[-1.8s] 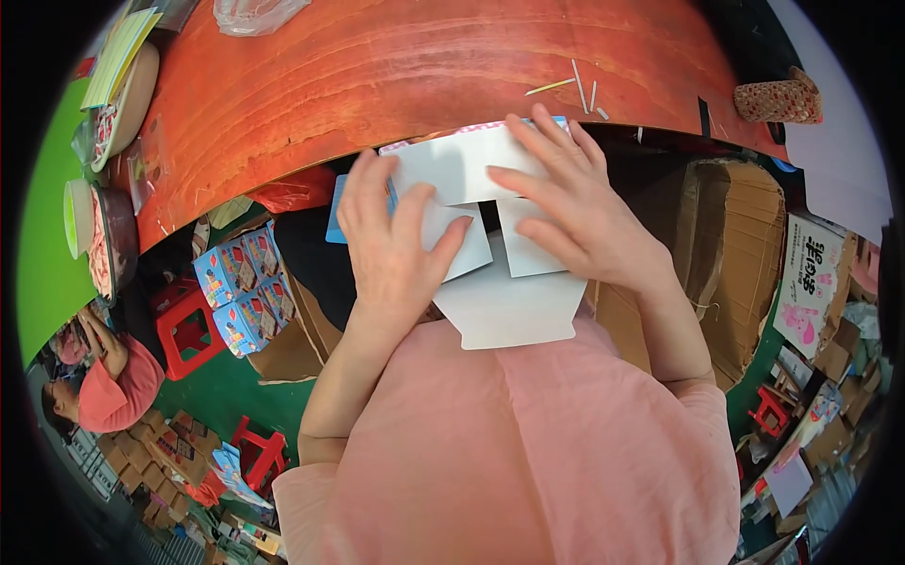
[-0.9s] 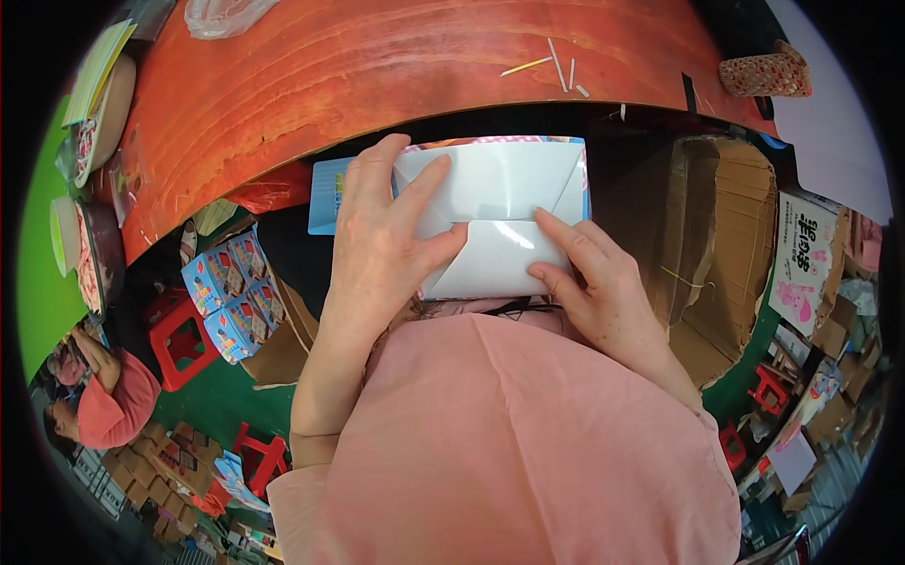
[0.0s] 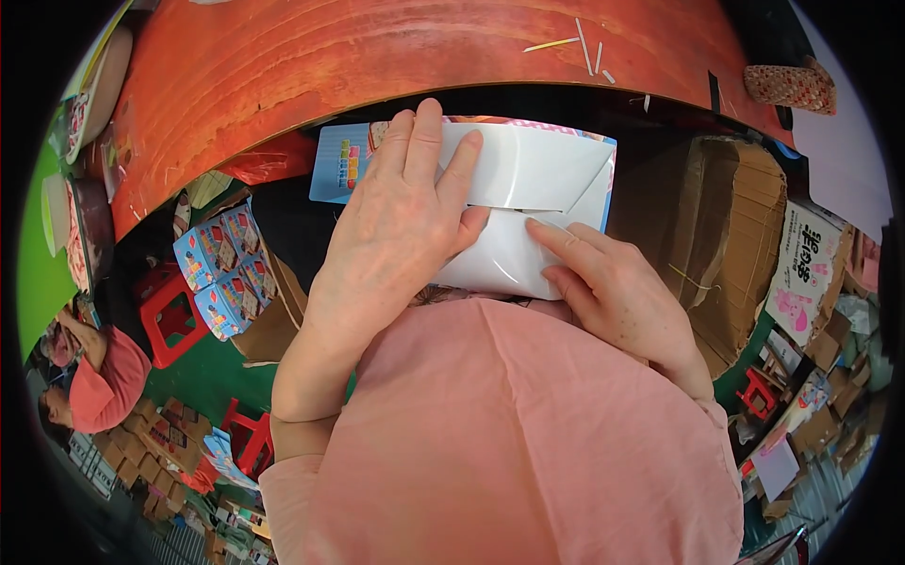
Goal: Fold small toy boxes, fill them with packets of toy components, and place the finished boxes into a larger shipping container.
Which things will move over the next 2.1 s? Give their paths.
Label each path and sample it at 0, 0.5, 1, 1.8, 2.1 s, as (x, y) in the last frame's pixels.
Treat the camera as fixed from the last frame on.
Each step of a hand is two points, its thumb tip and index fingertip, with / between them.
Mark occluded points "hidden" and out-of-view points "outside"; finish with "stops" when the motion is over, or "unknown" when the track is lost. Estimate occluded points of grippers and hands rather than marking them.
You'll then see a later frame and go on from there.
blue and white toy box: (506, 209) (508, 204) (512, 206) (514, 190) (520, 194)
left hand: (462, 205)/(469, 134) (479, 222)/(467, 143) (482, 222)/(462, 145) (489, 277)/(479, 152) (496, 276)/(486, 159)
right hand: (558, 273)/(533, 225) (535, 252)/(565, 215) (538, 274)/(554, 221) (575, 199)/(606, 134) (570, 206)/(609, 137)

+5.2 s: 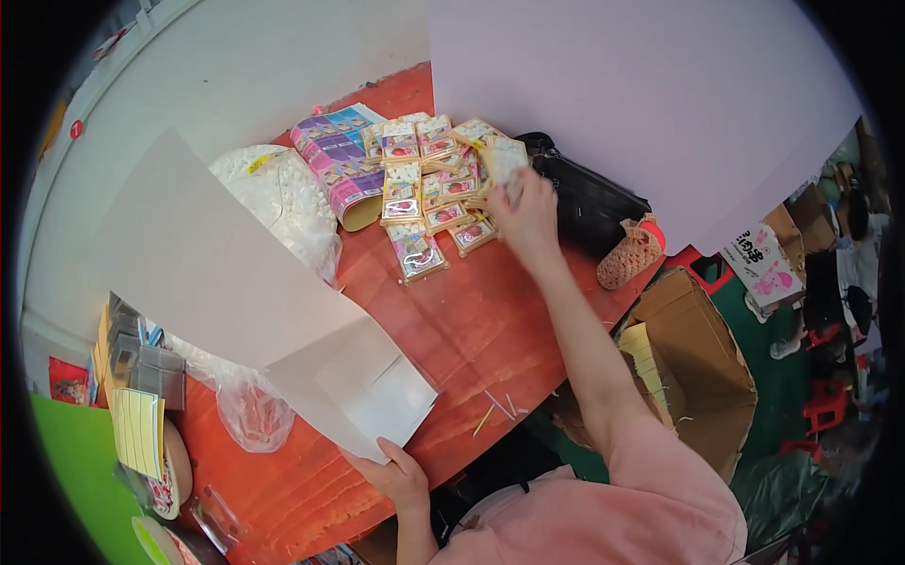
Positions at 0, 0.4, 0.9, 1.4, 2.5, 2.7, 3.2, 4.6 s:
blue and white toy box: (353, 381) (358, 376) (370, 385) (377, 375) (364, 395) (371, 397) (370, 403) (377, 387)
pink-label toy packet stack: (506, 167) (500, 162) (347, 358) (367, 351) (357, 383) stops
yellow-label toy packet stack: (477, 137) (477, 137) (477, 137) (477, 137) (477, 137) (484, 139) (405, 126) (467, 277)
left hand: (380, 442)/(337, 434) (377, 438)/(331, 428) (378, 428)/(333, 414) (385, 425)/(338, 413) (378, 455)/(330, 447) (386, 462)/(345, 452) (388, 466)/(351, 455) (396, 450)/(341, 439)
right hand: (496, 192)/(520, 173) (485, 186)/(522, 153) (377, 361)/(315, 360) (375, 363)/(321, 359) (397, 215)/(409, 213) (476, 149)/(495, 126) (392, 139)/(424, 119) (490, 307)/(470, 263)

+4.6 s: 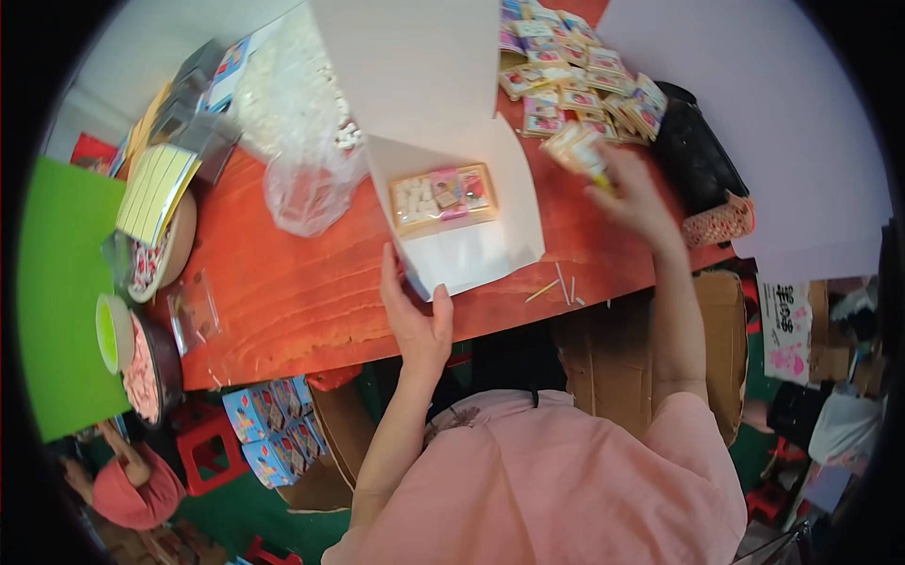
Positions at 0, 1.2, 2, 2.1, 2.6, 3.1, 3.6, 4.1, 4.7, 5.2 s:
blue and white toy box: (452, 212) (438, 209) (436, 226) (431, 227) (431, 222) (422, 217) (420, 215) (433, 213) (445, 215) (439, 205)
yellow-label toy packet stack: (583, 155) (435, 184) (432, 191) (432, 191) (432, 191) (432, 191) (432, 191) (432, 191) (432, 191) hidden
purple-label toy packet stack: hidden hidden (547, 30) (532, 52) (527, 112) (556, 211) (552, 220) (559, 215) (456, 172) (425, 180)
left hand: (438, 286)/(386, 251) (435, 299)/(391, 263) (447, 315)/(396, 285) (444, 317)/(395, 287) (424, 312)/(387, 285) (397, 301)/(367, 278) (387, 300)/(366, 278) (397, 289)/(372, 269) (397, 262)/(358, 241) (396, 264)/(378, 242)
right hand: (591, 192)/(592, 144) (437, 199)/(427, 174) (546, 55)/(557, 17) (538, 83)/(531, 31) (535, 143)/(541, 109) (584, 185)/(554, 181) (583, 227)/(541, 188) (588, 240)/(553, 181) (502, 199)/(469, 156) (435, 196)/(415, 158)

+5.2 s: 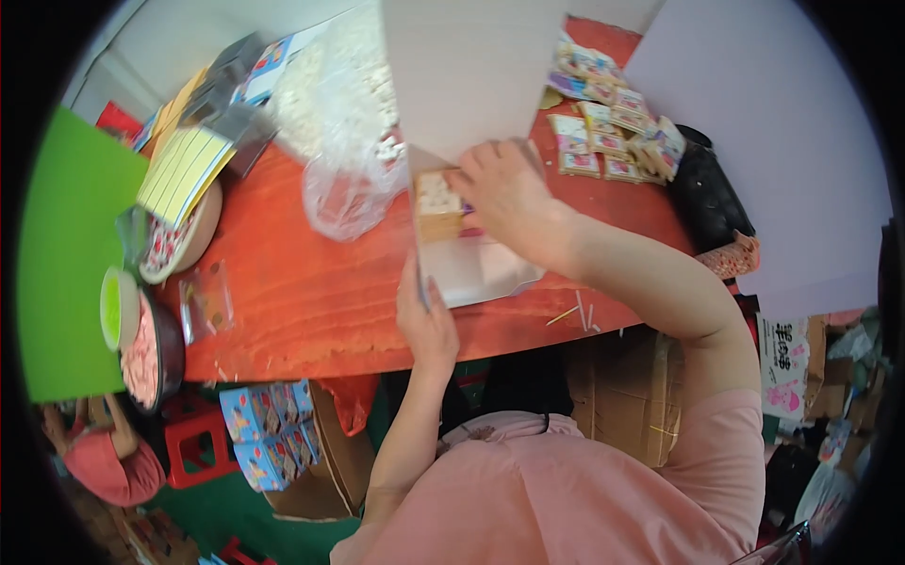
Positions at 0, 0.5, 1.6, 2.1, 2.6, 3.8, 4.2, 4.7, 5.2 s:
blue and white toy box: (474, 226) (450, 231) (464, 222) (481, 227) (471, 222) (439, 227) (448, 225) (458, 214) (463, 211)
yellow-label toy packet stack: (602, 130) (602, 130) (570, 140) (488, 181) (447, 183) (459, 190) stops
purple-label toy packet stack: hidden (658, 147) (658, 147) (658, 147) (658, 147) (645, 143) (651, 150) (597, 225) (589, 221)
left hand: (427, 278)/(410, 255) (430, 291)/(391, 267) (447, 288)/(406, 260) (440, 283)/(408, 250) (438, 283)/(413, 250) (421, 298)/(393, 273) (430, 300)/(396, 271) (438, 286)/(402, 256) (448, 286)/(395, 252)
right hand: (472, 217)/(456, 178) (510, 148)/(501, 143) (568, 155)/(591, 142) (531, 204)/(497, 158) (477, 197)/(442, 166) (632, 148)/(660, 141) (634, 160)/(658, 144) (590, 247)/(610, 210) (590, 251)/(604, 212)

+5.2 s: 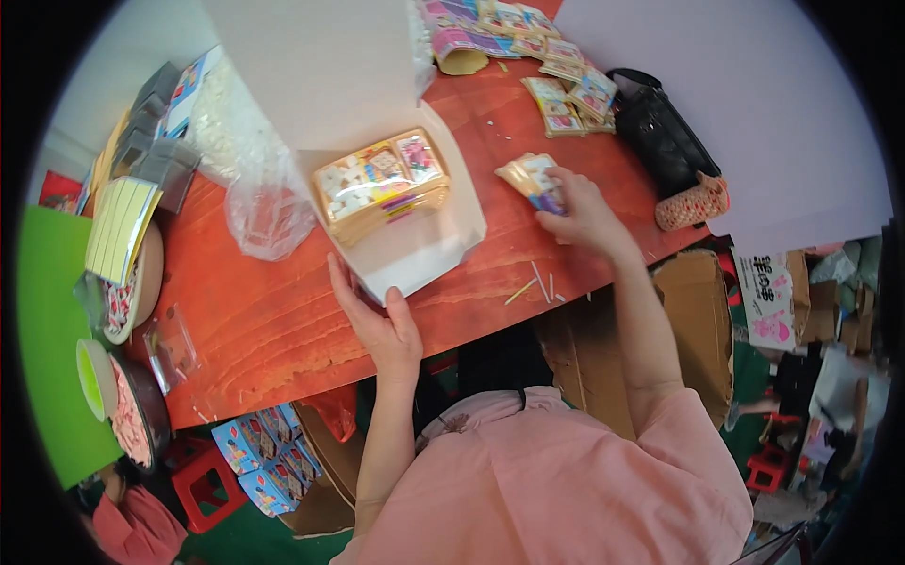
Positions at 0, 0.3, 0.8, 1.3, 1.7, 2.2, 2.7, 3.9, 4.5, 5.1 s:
blue and white toy box: (393, 202) (403, 201) (411, 205) (402, 201) (394, 208) (366, 225) (364, 229) (375, 213) (390, 196) (397, 190)
purple-label toy packet stack: (537, 184) (560, 115) (384, 149) (370, 167) (358, 175) (367, 176) (370, 164) stops
pink-label toy packet stack: (563, 56) (563, 56) (563, 56) (563, 56) (563, 56) (563, 56) (561, 56) (496, 95) (525, 178) (427, 251)
left hand: (391, 285)/(331, 260) (400, 283)/(342, 259) (393, 282)/(349, 257) (385, 289)/(347, 258) (391, 293)/(353, 262) (377, 301)/(329, 284) (382, 308)/(334, 292) (386, 292)/(334, 274) (397, 287)/(330, 265) (391, 284)/(345, 255)
right hand: (543, 216)/(552, 172) (579, 160)/(565, 96) (425, 176)/(368, 141) (396, 189)/(346, 167) (379, 203)/(340, 182) (380, 173)/(359, 151) (524, 64)/(565, 49) (457, 108)/(500, 90) (532, 214)/(536, 161) (462, 245)/(423, 231)

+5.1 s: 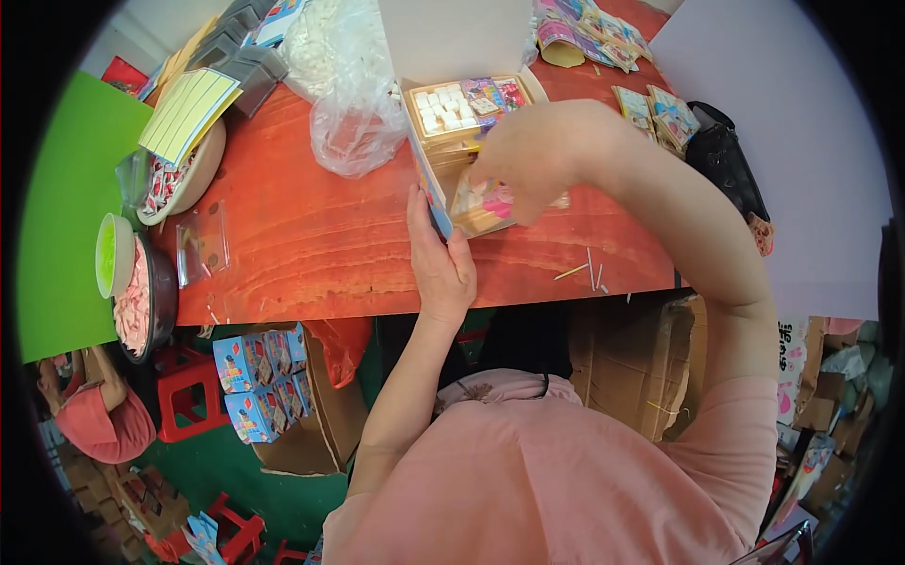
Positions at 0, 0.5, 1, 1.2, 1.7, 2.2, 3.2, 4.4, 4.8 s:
pink-label toy packet stack: (502, 202) (485, 203) (482, 204) (485, 202) (479, 201) (481, 202) (471, 189) (482, 192) (482, 192)
blue-label toy packet stack: (635, 113) (635, 113) (635, 113) (635, 113) (635, 113) (635, 113) (635, 113) (633, 108) (642, 75)
left hand: (456, 226)/(417, 190) (459, 229)/(421, 191) (458, 228)/(423, 190) (458, 229)/(421, 194) (536, 263)/(512, 236) (538, 259)/(511, 219) (491, 289)/(495, 280) (480, 284)/(490, 273) (468, 239)/(403, 212)
right hand: (537, 205)/(501, 185) (493, 211)/(464, 183) (493, 212)/(478, 196) (498, 214)/(481, 197) (500, 214)/(473, 201) (502, 213)/(472, 203) (467, 222)/(448, 187) (613, 130)/(643, 123) (649, 109)/(656, 88)

